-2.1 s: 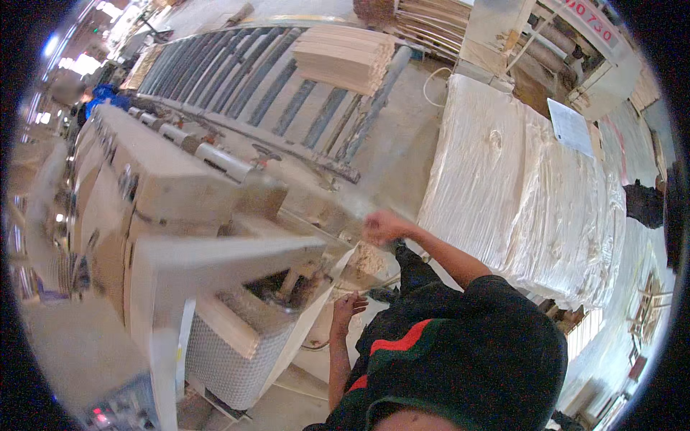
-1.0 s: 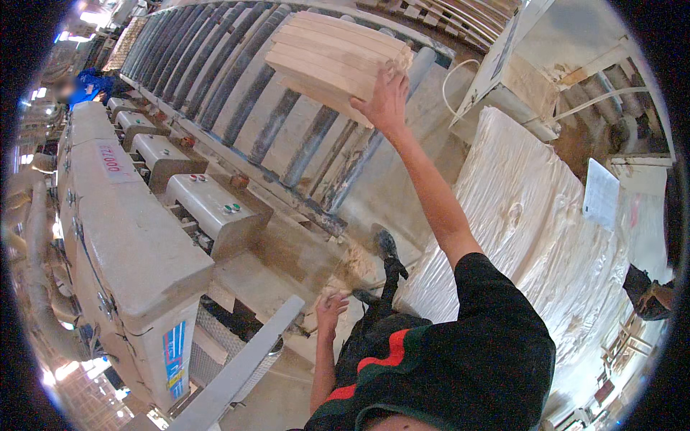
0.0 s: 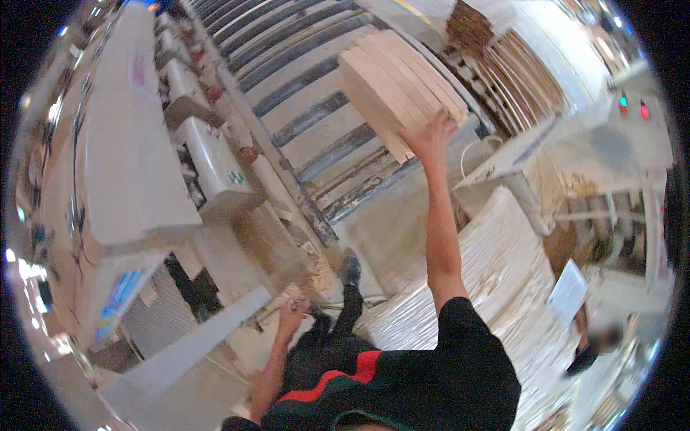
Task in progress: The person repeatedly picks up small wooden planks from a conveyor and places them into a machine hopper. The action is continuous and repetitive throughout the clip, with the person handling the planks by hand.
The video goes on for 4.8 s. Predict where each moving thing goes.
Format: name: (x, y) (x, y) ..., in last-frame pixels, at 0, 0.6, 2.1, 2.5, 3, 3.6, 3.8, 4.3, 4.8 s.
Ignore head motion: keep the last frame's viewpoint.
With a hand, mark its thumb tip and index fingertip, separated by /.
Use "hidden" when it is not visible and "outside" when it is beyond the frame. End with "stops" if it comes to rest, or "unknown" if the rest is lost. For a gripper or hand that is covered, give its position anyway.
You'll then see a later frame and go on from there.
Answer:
bundle of light wooden planks: (410, 84) (410, 91) (234, 374) (182, 330) (184, 322) (183, 318) (181, 318) (174, 312) (159, 299)
left hand: (307, 303)/(304, 299) (309, 300)/(306, 297) (215, 384)/(229, 355) (201, 372)/(204, 356) (196, 360)/(197, 347) (193, 355)/(197, 344) (192, 355)/(196, 344) (182, 347)/(188, 337) (221, 343)/(233, 336)
right hand: (400, 129)/(443, 106) (420, 153)/(462, 124) (281, 417)/(269, 385) (198, 366)/(202, 346) (203, 349)/(202, 334) (206, 346)/(204, 330) (204, 350)/(201, 333) (195, 344)/(193, 328) (267, 338)/(270, 331)

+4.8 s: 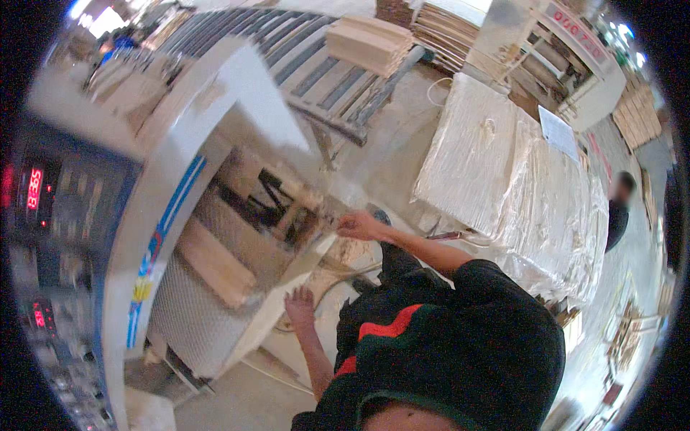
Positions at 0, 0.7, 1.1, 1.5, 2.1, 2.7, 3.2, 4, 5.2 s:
bundle of light wooden planks: hidden (375, 36) (371, 36) (372, 33) (369, 35) (363, 40) (364, 36) (370, 184) (235, 280)
left hand: (284, 293)/(295, 285) (333, 238)/(336, 244) (339, 236)/(340, 244) (345, 231)/(345, 238) (346, 240)/(346, 246) (351, 238)/(351, 245) (350, 244)/(351, 249) (410, 235)/(373, 196) (251, 314)/(251, 299)
right hand: (340, 232)/(340, 228) (393, 61)/(411, 45) (379, 56)/(409, 43) (378, 55)/(406, 43) (378, 56)/(401, 40) (378, 59)/(393, 38) (372, 56)/(379, 35) (446, 240)/(416, 195) (265, 292)/(261, 271)

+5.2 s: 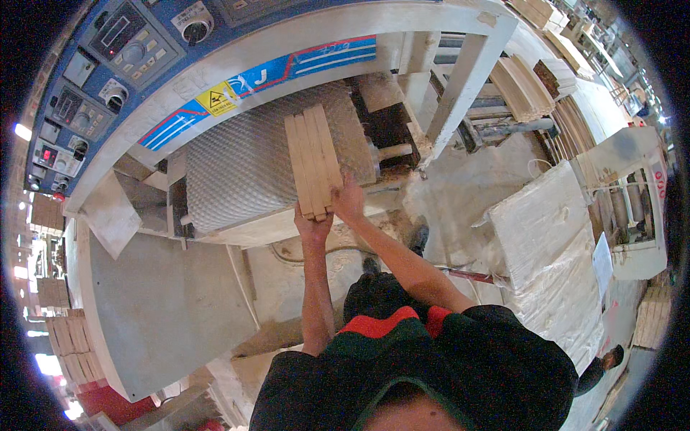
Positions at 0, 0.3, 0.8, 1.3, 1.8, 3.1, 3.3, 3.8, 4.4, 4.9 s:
bundle of light wooden planks: (314, 162) (315, 157) (314, 146) (308, 125) (308, 125) (308, 125) (308, 125) hidden hidden hidden
bundle of light wooden planks: hidden hidden hidden hidden (527, 89) (531, 88) (531, 90) (528, 87) (527, 101) (448, 201)
left hand: (299, 202)/(310, 189) (302, 196)/(312, 184) (297, 195)/(314, 182) (369, 208)/(380, 212) (394, 204)/(391, 210) (414, 202)/(408, 210) (411, 206)/(406, 213) (415, 206)/(408, 212) (461, 174)/(453, 175) (436, 257)/(433, 241)
right hand: (331, 190)/(341, 172) (335, 186)/(341, 169) (334, 179)/(342, 168) (437, 206)/(438, 204) (513, 128)/(529, 122) (530, 124)/(549, 115) (535, 130)/(552, 119) (530, 123)/(545, 112) (523, 139)/(537, 131) (493, 256)/(497, 217)

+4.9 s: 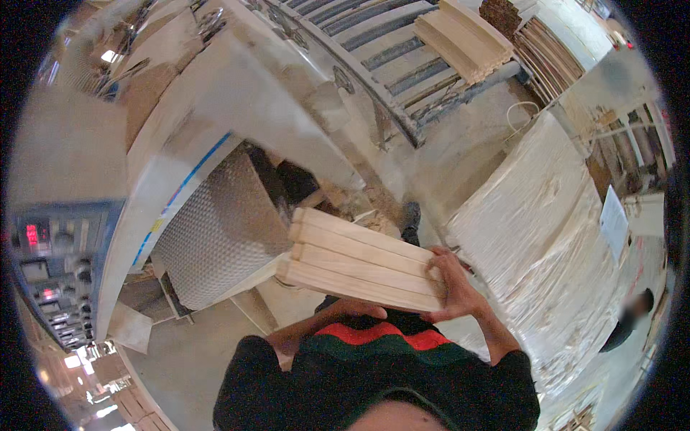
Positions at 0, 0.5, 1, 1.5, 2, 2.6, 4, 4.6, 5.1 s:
bundle of light wooden planks: (361, 262) (243, 228) (241, 238) (239, 233) (238, 230) (235, 224) (221, 203) (227, 199) (212, 217)
left hand: (379, 302)/(382, 275) (251, 282)/(272, 255) (249, 280)/(255, 263) (243, 271)/(247, 257) (243, 274)/(246, 259) (239, 270)/(243, 255) (242, 220)/(214, 230) (247, 218)/(221, 224) (336, 264)/(331, 264)
right hand: (423, 314)/(426, 265) (257, 275)/(275, 245) (254, 271)/(267, 250) (258, 262)/(260, 241) (256, 263)/(258, 243) (252, 260)/(253, 241) (384, 243)/(389, 236) (385, 243)/(389, 236) (442, 142)/(449, 136)

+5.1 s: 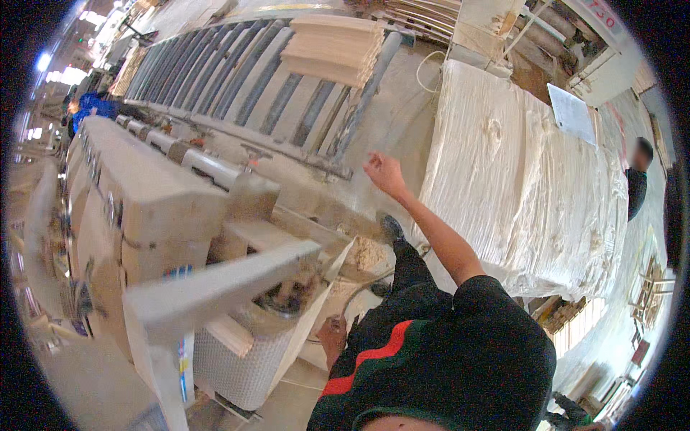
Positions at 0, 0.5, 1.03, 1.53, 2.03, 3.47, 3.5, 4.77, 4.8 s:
bundle of light wooden planks: (336, 26) (323, 19) (323, 22) (321, 39) (319, 39) (324, 40) (322, 40) (335, 75) (336, 87)
left hand: (341, 320)/(337, 321) (347, 310)/(341, 309) (350, 306)/(344, 306) (349, 308)/(345, 309) (355, 316)/(353, 316) (360, 309)/(357, 310) (359, 308)/(357, 310) (352, 227)/(343, 219) (342, 222)/(339, 208)
right hand: (365, 166)/(368, 155) (355, 37)/(360, 14) (356, 39)/(359, 24) (345, 66)/(355, 51) (343, 64)/(354, 47) (350, 60)/(358, 41) (348, 64)/(357, 40) (390, 131)/(387, 89) (394, 147)/(389, 101)

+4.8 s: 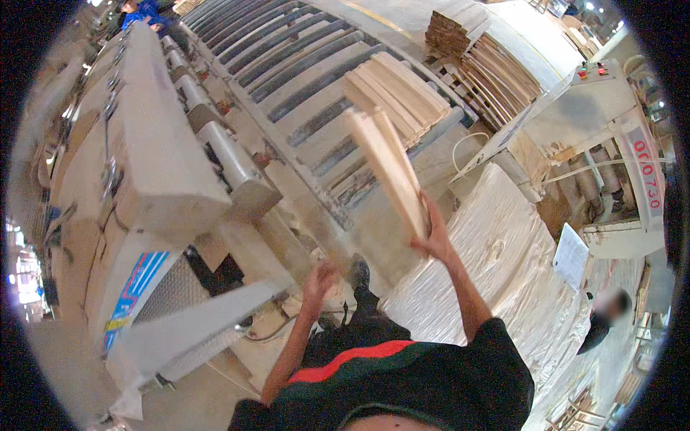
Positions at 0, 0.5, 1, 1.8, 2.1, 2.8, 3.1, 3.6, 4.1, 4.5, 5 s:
bundle of light wooden planks: (388, 172) (277, 355) (209, 345) (210, 333) (209, 335) (208, 336) (204, 330) (200, 323) (193, 315) (188, 306) (180, 306)
left hand: (327, 280)/(329, 262) (243, 356)/(266, 332) (194, 362)/(205, 342) (200, 348)/(210, 336) (205, 352)/(213, 342) (211, 353)/(216, 346) (212, 355)/(218, 348) (214, 355)/(215, 347) (208, 350)/(209, 343) (208, 346)/(207, 339) (214, 347)/(218, 340)
right hand: (405, 241)/(424, 193) (326, 390)/(323, 354) (223, 384)/(224, 357) (229, 369)/(231, 361) (230, 367)/(234, 362) (227, 370)/(231, 364) (227, 363)/(229, 355) (224, 355)/(226, 349) (219, 349)/(221, 346) (227, 352)/(232, 351) (344, 282)/(347, 282)

